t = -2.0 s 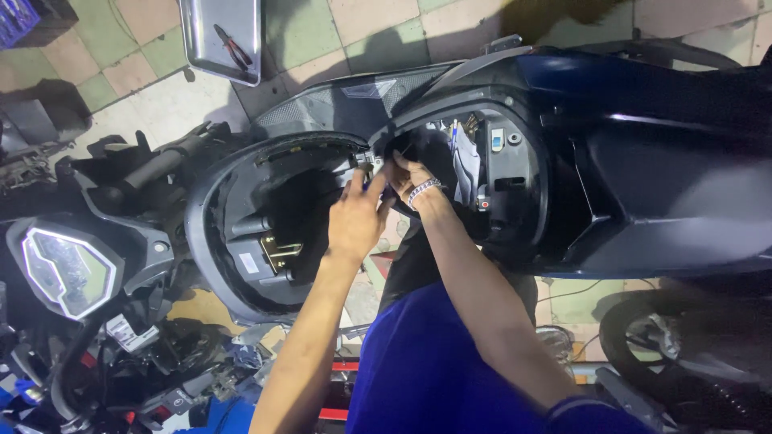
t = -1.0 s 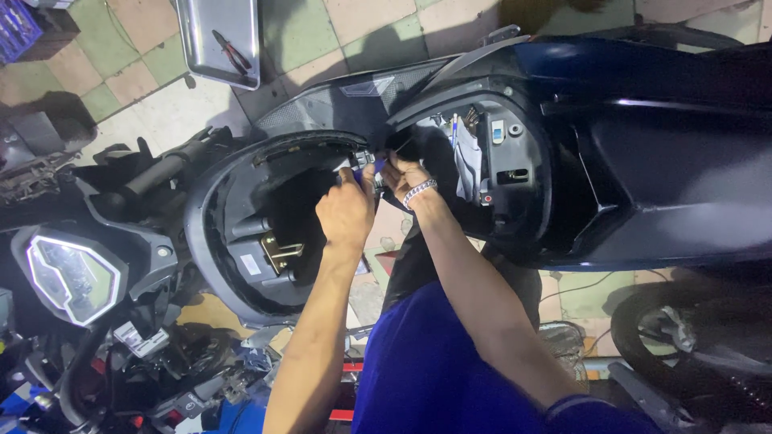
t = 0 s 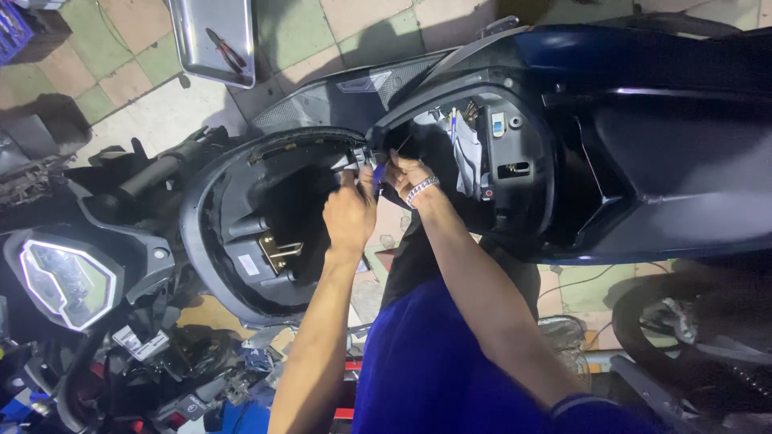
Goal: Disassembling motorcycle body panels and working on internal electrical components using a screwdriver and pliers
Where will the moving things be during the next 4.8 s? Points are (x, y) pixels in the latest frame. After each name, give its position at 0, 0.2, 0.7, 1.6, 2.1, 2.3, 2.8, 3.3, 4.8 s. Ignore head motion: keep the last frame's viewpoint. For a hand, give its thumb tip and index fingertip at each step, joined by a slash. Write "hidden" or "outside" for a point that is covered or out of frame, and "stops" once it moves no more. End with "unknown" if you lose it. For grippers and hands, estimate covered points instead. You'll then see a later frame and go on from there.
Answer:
blue-handled screwdriver: (385, 166) (390, 175) (386, 208) (397, 205) (400, 204) (401, 204) (424, 206) (394, 193) (399, 210)
dark cloth: hidden hidden (448, 155) (447, 154) (449, 155) (449, 154) (448, 153) (445, 156) (431, 156)
left hand: (374, 174)/(361, 178) (383, 190)/(375, 184) (382, 224)/(377, 215) (389, 224)/(386, 215) (392, 225)/(389, 215) (394, 224)/(389, 215) (432, 230)/(435, 224) (384, 213)/(392, 195) (397, 223)/(397, 222)
right hand: (388, 150)/(390, 154) (390, 151)/(396, 164) (445, 170)/(447, 156) (437, 169)/(437, 167) (440, 178)/(438, 169) (442, 177)/(438, 168) (441, 177)/(438, 169) (437, 175)/(433, 168) (396, 214)/(391, 214)

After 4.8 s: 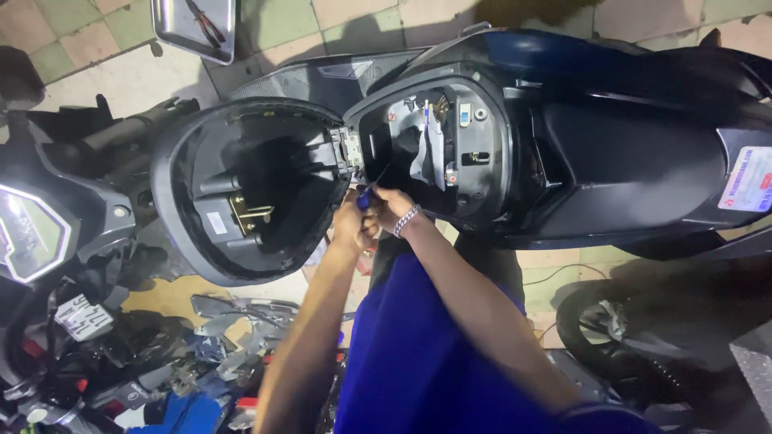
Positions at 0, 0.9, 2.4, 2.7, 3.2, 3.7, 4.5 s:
left hand: (371, 199)/(371, 199) (354, 203)/(374, 215) (368, 201)/(356, 220) (374, 220)/(365, 202) (375, 214)/(365, 199) (376, 220)/(367, 201) (365, 205)/(356, 204)
right hand: (370, 192)/(365, 193) (386, 183)/(380, 194) (372, 186)/(369, 191) (361, 184)/(365, 193) (364, 183)/(366, 190) (366, 184)/(367, 190) (373, 182)/(373, 191)

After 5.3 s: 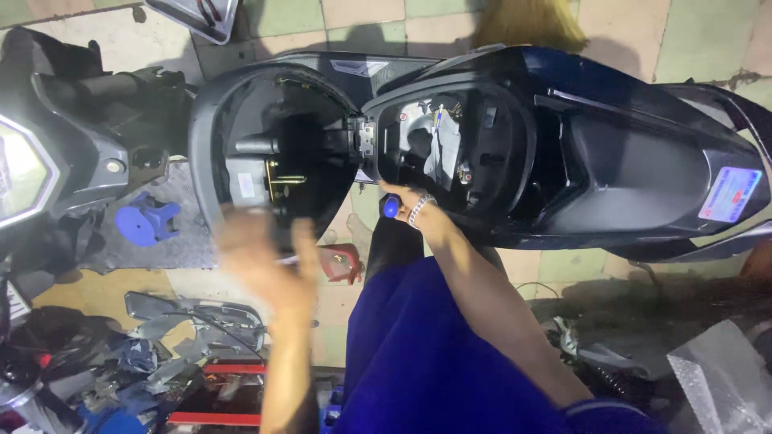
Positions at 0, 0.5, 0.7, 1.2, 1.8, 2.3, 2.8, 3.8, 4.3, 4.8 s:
blue-handled screwdriver: (393, 197) (408, 205) (418, 211) (525, 151) (565, 138) (561, 185) (505, 259) (380, 353) (388, 336) (416, 349)
black scooter seat with storage bucket: (273, 163) (296, 182) (286, 172) (279, 172) (317, 210) (428, 190) (398, 242) (384, 309) (403, 288) (419, 295)
left hand: (308, 220)/(271, 207) (285, 255)/(248, 232) (271, 247)/(231, 220) (257, 249)/(221, 222) (359, 324)/(299, 297) (506, 295)/(504, 276) (283, 197)/(292, 185) (312, 339)/(314, 331) (329, 234)/(328, 220) (461, 166)/(463, 165)
right hand: (377, 184)/(388, 191) (392, 203)/(401, 205) (409, 221)/(430, 208) (533, 180)/(553, 170) (533, 195)/(554, 197) (498, 233)/(519, 215) (450, 315)/(471, 278) (393, 387)/(397, 352) (404, 363)/(414, 341) (421, 375)/(436, 355)

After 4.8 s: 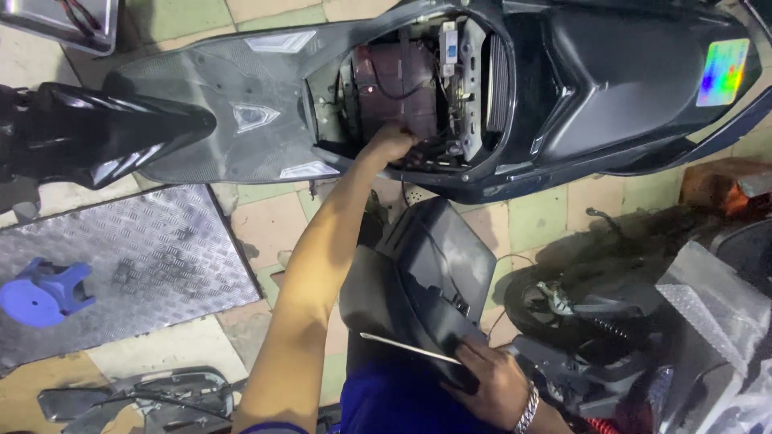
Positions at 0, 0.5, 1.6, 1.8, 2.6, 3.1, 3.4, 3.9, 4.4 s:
blue-handled screwdriver: (428, 353) (426, 349) (387, 316) (369, 277) (269, 321) (202, 412) (175, 417) (180, 376) (148, 420)
black scooter seat with storage bucket: (413, 289) (418, 285) (381, 288) (339, 284) (296, 322) (215, 399) (174, 405) (155, 373) (155, 375)
left hand: (421, 136)/(422, 136) (420, 167)/(408, 169) (296, 235)/(304, 237) (294, 307)/(301, 304) (342, 413)/(345, 405) (270, 431)/(276, 420) outside (242, 427)/(244, 419) outside
right hand: (443, 383)/(454, 353) (439, 382)/(455, 357) (393, 361)/(407, 327) (362, 331)/(392, 309) (291, 363)/(300, 333) outside/(210, 405) (158, 426)/(165, 415) (168, 385)/(177, 377) (149, 424)/(155, 422)

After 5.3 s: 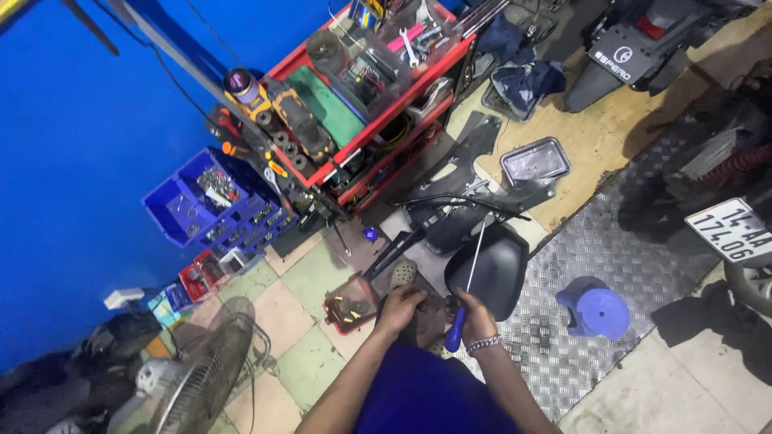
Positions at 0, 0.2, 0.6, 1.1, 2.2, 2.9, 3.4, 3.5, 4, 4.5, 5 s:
blue-handled screwdriver: (468, 287) (466, 253) (465, 255) (517, 284) (507, 184) outside (453, 33) (454, 29) (526, 0) (676, 88) (593, 349)
metal battery tester box with wires: hidden hidden hidden hidden (447, 40) (447, 40) (440, 43) (442, 39) (510, 2) (651, 42) (593, 315)
left hand: (425, 292)/(426, 293) (411, 248)/(413, 248) (420, 234)/(421, 234) (472, 268)/(467, 267) (498, 28)/outside (495, 20)/outside (494, 14)/(492, 10) (494, 9)/(492, 4) (495, 15)/outside (498, 23)/outside (525, 294)/(578, 295)
right hand: (458, 288)/(459, 298) (449, 247)/(452, 266) (451, 245)/(449, 253) (513, 267)/(513, 286) (515, 138)/(500, 154) outside (446, 23)/(450, 33) (446, 23)/(450, 32) outside/(515, 8) (672, 43)/(654, 57) (630, 317)/(609, 312)

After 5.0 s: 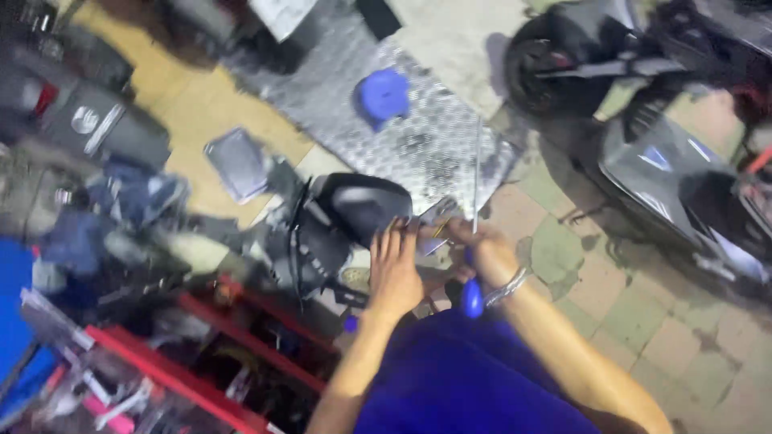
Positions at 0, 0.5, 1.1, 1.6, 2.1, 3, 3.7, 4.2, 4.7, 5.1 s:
blue-handled screwdriver: (474, 235) (650, 313) (692, 241) (626, 153) (632, 147) stops
metal battery tester box with wires: (437, 227) (631, 275) (731, 236) (672, 201) outside outside stops
left hand: (424, 281)/(415, 230) (612, 283)/(601, 245) (710, 241)/(685, 214) (665, 214)/(651, 190) outside outside outside/(768, 200) outside (743, 195)/(739, 198) (757, 190)/(737, 190)
right hand: (444, 224)/(439, 234) (663, 310)/(656, 297) (706, 247)/(698, 245) (625, 172)/(633, 165) outside outside (747, 244)/(748, 240) outside/(761, 231) (722, 244)/(710, 248) (736, 240)/(726, 249)

